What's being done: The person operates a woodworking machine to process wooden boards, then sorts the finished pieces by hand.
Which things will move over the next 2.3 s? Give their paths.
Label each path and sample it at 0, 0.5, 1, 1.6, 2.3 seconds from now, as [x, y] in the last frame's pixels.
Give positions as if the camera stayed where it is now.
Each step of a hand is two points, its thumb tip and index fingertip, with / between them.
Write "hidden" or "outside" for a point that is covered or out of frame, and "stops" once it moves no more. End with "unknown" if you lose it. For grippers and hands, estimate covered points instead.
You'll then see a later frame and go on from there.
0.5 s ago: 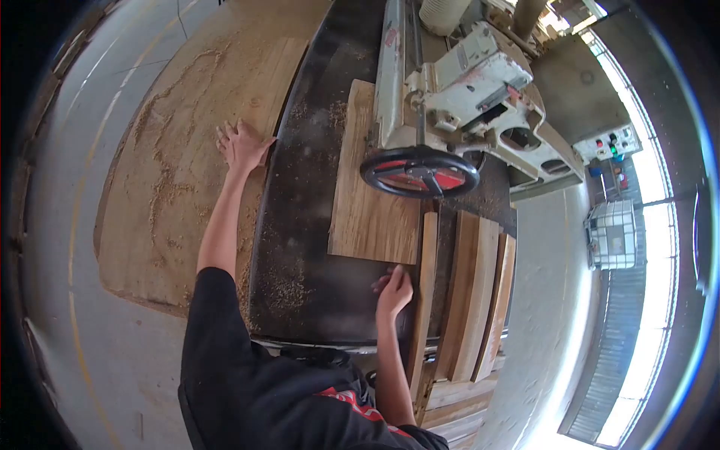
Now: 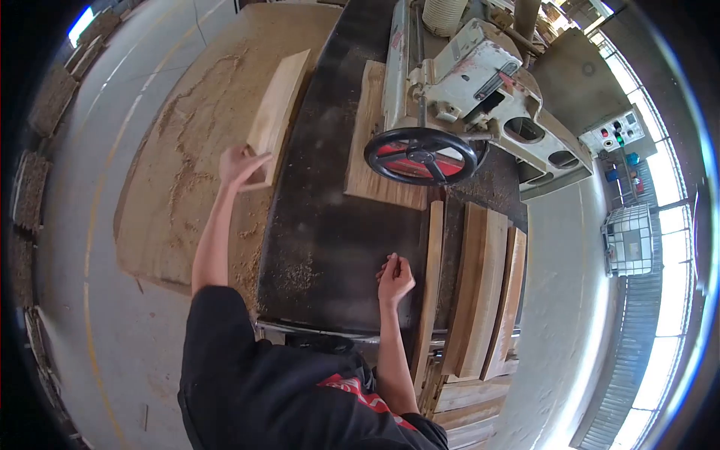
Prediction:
light wooden board: [278, 115] [250, 257] [304, 291] [339, 317] [390, 295]
left hand: [267, 156]/[254, 161] [224, 294]/[269, 277] [310, 358]/[286, 329] [344, 372]/[344, 345] [362, 377]/[376, 348]
right hand: [394, 254]/[387, 259] [385, 256]/[382, 259] [340, 380]/[341, 369] [357, 406]/[377, 382] [388, 368]/[374, 369]

